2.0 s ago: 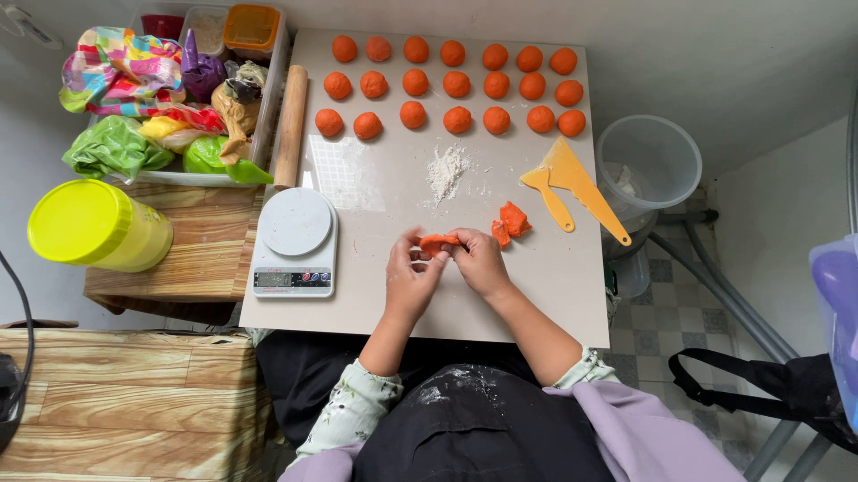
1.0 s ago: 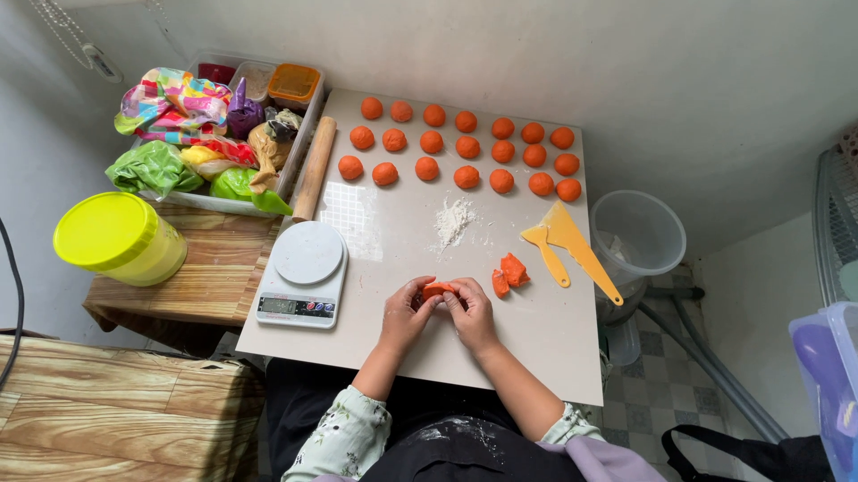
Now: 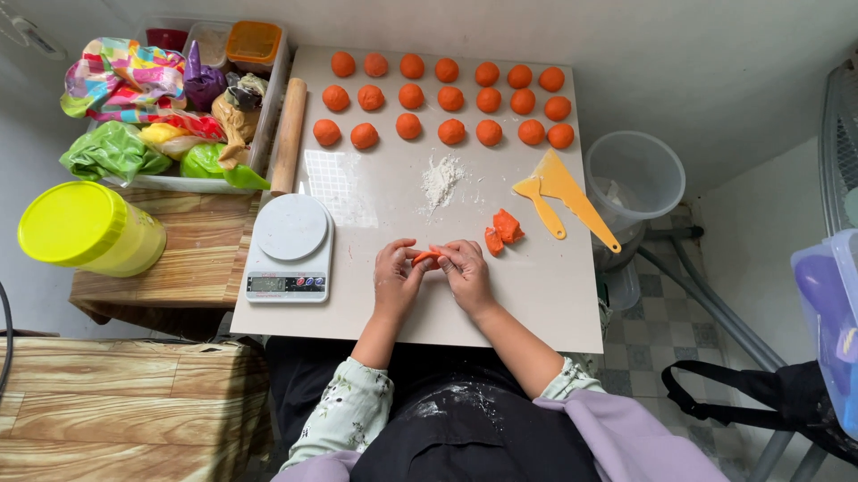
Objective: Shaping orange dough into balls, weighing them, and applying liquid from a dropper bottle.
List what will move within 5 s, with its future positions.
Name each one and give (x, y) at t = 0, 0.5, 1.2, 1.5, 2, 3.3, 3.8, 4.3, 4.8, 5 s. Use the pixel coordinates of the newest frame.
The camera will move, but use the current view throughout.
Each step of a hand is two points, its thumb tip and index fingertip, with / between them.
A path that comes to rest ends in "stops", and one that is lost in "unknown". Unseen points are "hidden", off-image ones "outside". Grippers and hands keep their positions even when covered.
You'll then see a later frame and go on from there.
left hand: (431, 261)/(423, 258) (415, 254)/(417, 261) (422, 261)/(410, 237) (430, 265)/(417, 238) (430, 277)/(413, 232) (439, 270)/(429, 259) (432, 268)/(421, 255) (430, 273)/(415, 238) (433, 276)/(419, 238) (437, 272)/(430, 261)
right hand: (438, 256)/(432, 252) (430, 260)/(431, 268) (446, 251)/(434, 247) (448, 251)/(435, 244) (430, 264)/(443, 234) (426, 268)/(439, 261) (421, 273)/(431, 247) (424, 268)/(423, 258) (432, 263)/(433, 263) (437, 264)/(436, 261)

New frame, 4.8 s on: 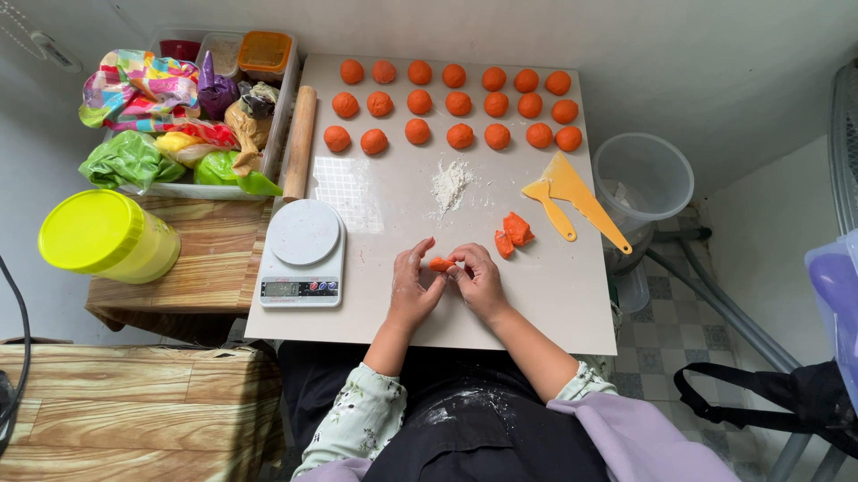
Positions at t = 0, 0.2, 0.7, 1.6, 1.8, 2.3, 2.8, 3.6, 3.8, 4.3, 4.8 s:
left hand: (446, 278)/(432, 240) (450, 273)/(443, 263) (452, 276)/(441, 268) (441, 269)/(425, 238) (437, 270)/(420, 235) (446, 274)/(431, 236) (433, 261)/(442, 251) (441, 263)/(439, 259) (443, 264)/(436, 253) (428, 262)/(426, 239) (444, 271)/(441, 247)
right hand: (446, 265)/(446, 264) (451, 266)/(449, 263) (448, 264)/(452, 267) (447, 269)/(442, 248) (441, 268)/(440, 254) (449, 261)/(454, 254) (456, 260)/(458, 253) (446, 260)/(446, 263) (442, 265)/(447, 269) (445, 268)/(455, 277) (465, 252)/(463, 245)

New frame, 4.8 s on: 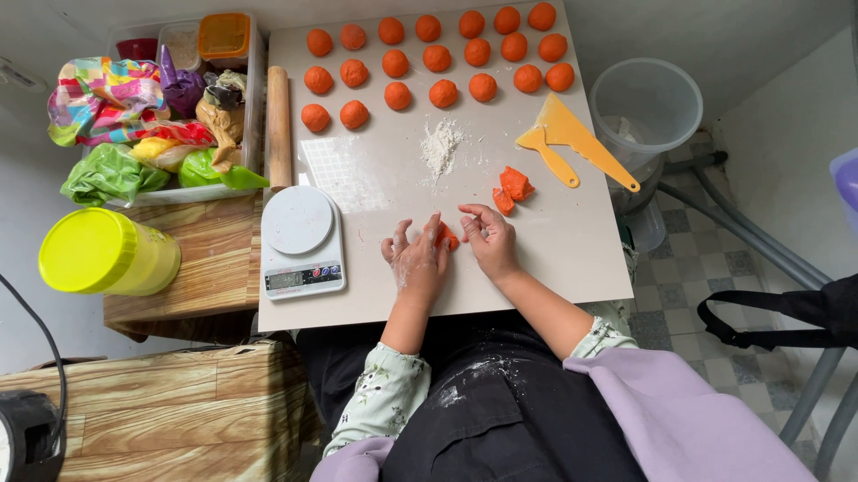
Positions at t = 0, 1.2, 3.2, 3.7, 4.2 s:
left hand: (446, 240)/(439, 217) (411, 235)/(407, 223) unknown
right hand: (463, 219)/(460, 212) (435, 196)/(426, 181) outside unknown

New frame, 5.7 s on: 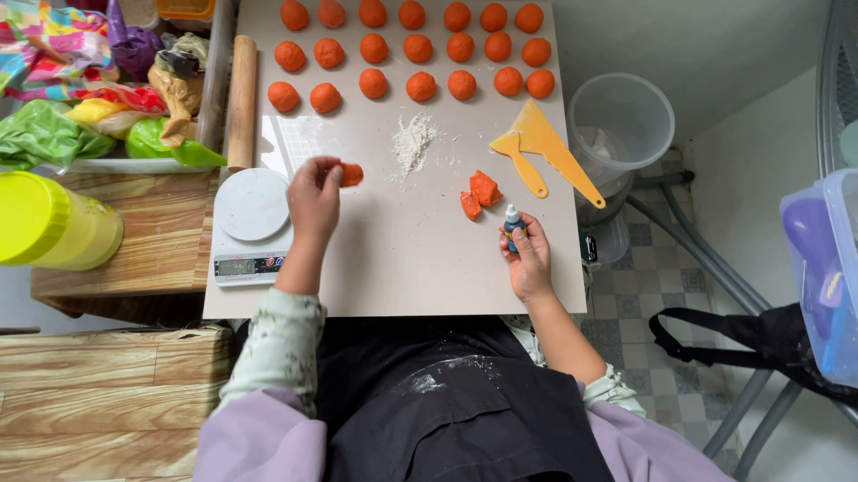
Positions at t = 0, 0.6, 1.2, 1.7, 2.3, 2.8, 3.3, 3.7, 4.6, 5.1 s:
small orange dough piece: (347, 174) (335, 169) (324, 164) stops
larger orange dough lump: (480, 193) (480, 193) (451, 214) (424, 234) (416, 238) (424, 256) (420, 253) (429, 245) (422, 248) (422, 248)
blue dropper bottle with yellow label: (515, 233) (514, 231) (516, 230) (509, 225) (487, 205) (487, 205) (487, 205) (487, 205) (478, 221) (449, 260)
small white bottle cap: (511, 213) (510, 213) (515, 212) (509, 210) (493, 196) (493, 196) (493, 196) (493, 196) (470, 206) (427, 253)
left hand: (340, 172)/(339, 166) (341, 157)/(317, 114) (514, 195)/(497, 189) (434, 246)/(423, 231) (413, 234)/(416, 224) (416, 243)/(419, 241) (409, 264)/(380, 223) (453, 283)/(433, 245) (433, 249)/(421, 220) (439, 265)/(430, 248)
right hand: (517, 228)/(515, 216) (516, 231)/(512, 218) (521, 229)/(516, 217) (494, 227)/(499, 211) (475, 215)/(512, 187) (428, 232)/(424, 241) (424, 263)/(443, 213) (447, 252)/(446, 238) (471, 229)/(479, 209) (443, 271)/(433, 246)

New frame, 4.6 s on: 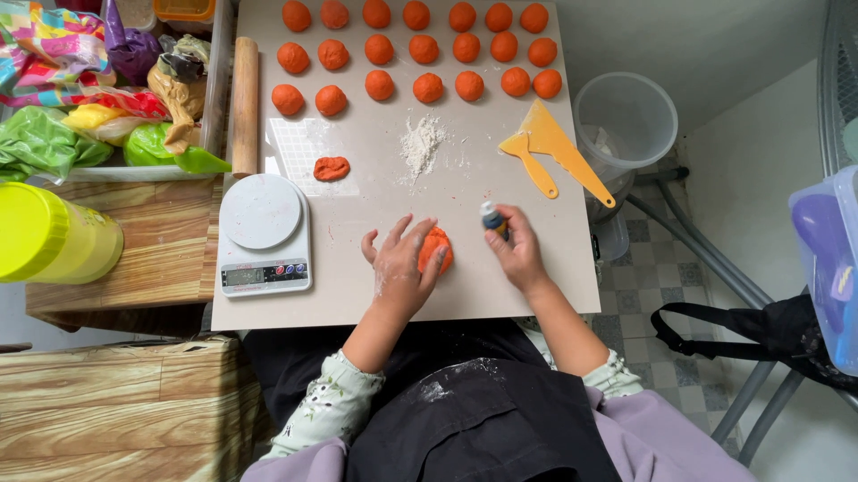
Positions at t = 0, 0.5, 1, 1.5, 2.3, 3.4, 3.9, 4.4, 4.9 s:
blue dropper bottle with yellow label: (495, 222) (470, 263) (471, 251) (467, 250) (472, 243) (462, 246) stops
small white bottle cap: (487, 208) (449, 257) (445, 250) (440, 249) (389, 224) (361, 239) stops
left hand: (450, 252)/(437, 223) (460, 269)/(449, 251) (450, 257)/(445, 239) (449, 250)/(434, 245) (395, 227)/(395, 222) (365, 239)/(372, 236) stops
right hand: (486, 230)/(493, 210) (462, 274)/(451, 249) (454, 267)/(459, 238) (452, 261)/(460, 236) (465, 250)/(467, 229) (465, 253)/(462, 234) (462, 253)/(458, 233) stops

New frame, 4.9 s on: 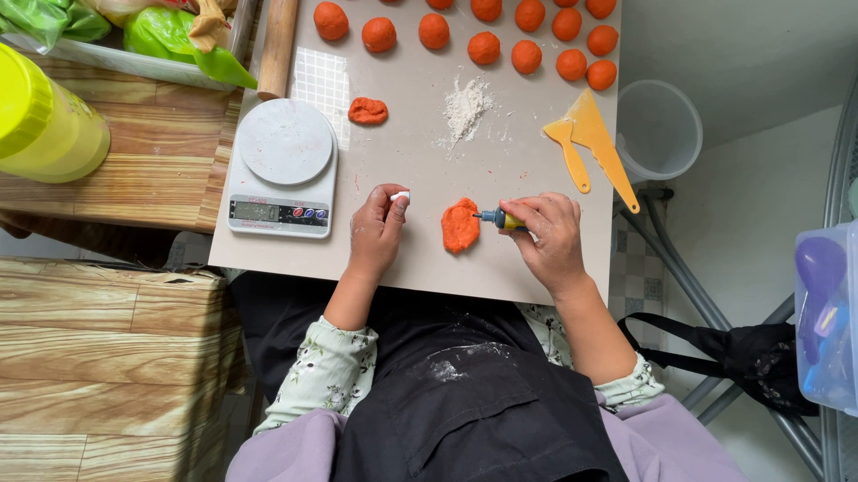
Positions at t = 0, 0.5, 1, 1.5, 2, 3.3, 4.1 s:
blue dropper bottle with yellow label: (505, 218) (511, 215) (513, 215) (490, 229) (493, 236) (547, 253) (623, 300)
small white bottle cap: (399, 195) (399, 196) (399, 196) (400, 197) (453, 222) (524, 239) hidden
left hand: (399, 198)/(405, 195) (398, 198)/(404, 195) (400, 198)/(404, 194) (401, 200)/(404, 195) (459, 226)/(460, 212) (549, 257)/(528, 223) (602, 281)/(577, 262)
right hand: (499, 226)/(503, 204) (506, 222)/(511, 201) (509, 221)/(513, 203) (489, 236)/(491, 217) (475, 252)/(492, 209) (572, 253)/(534, 240) (650, 291)/(605, 287)

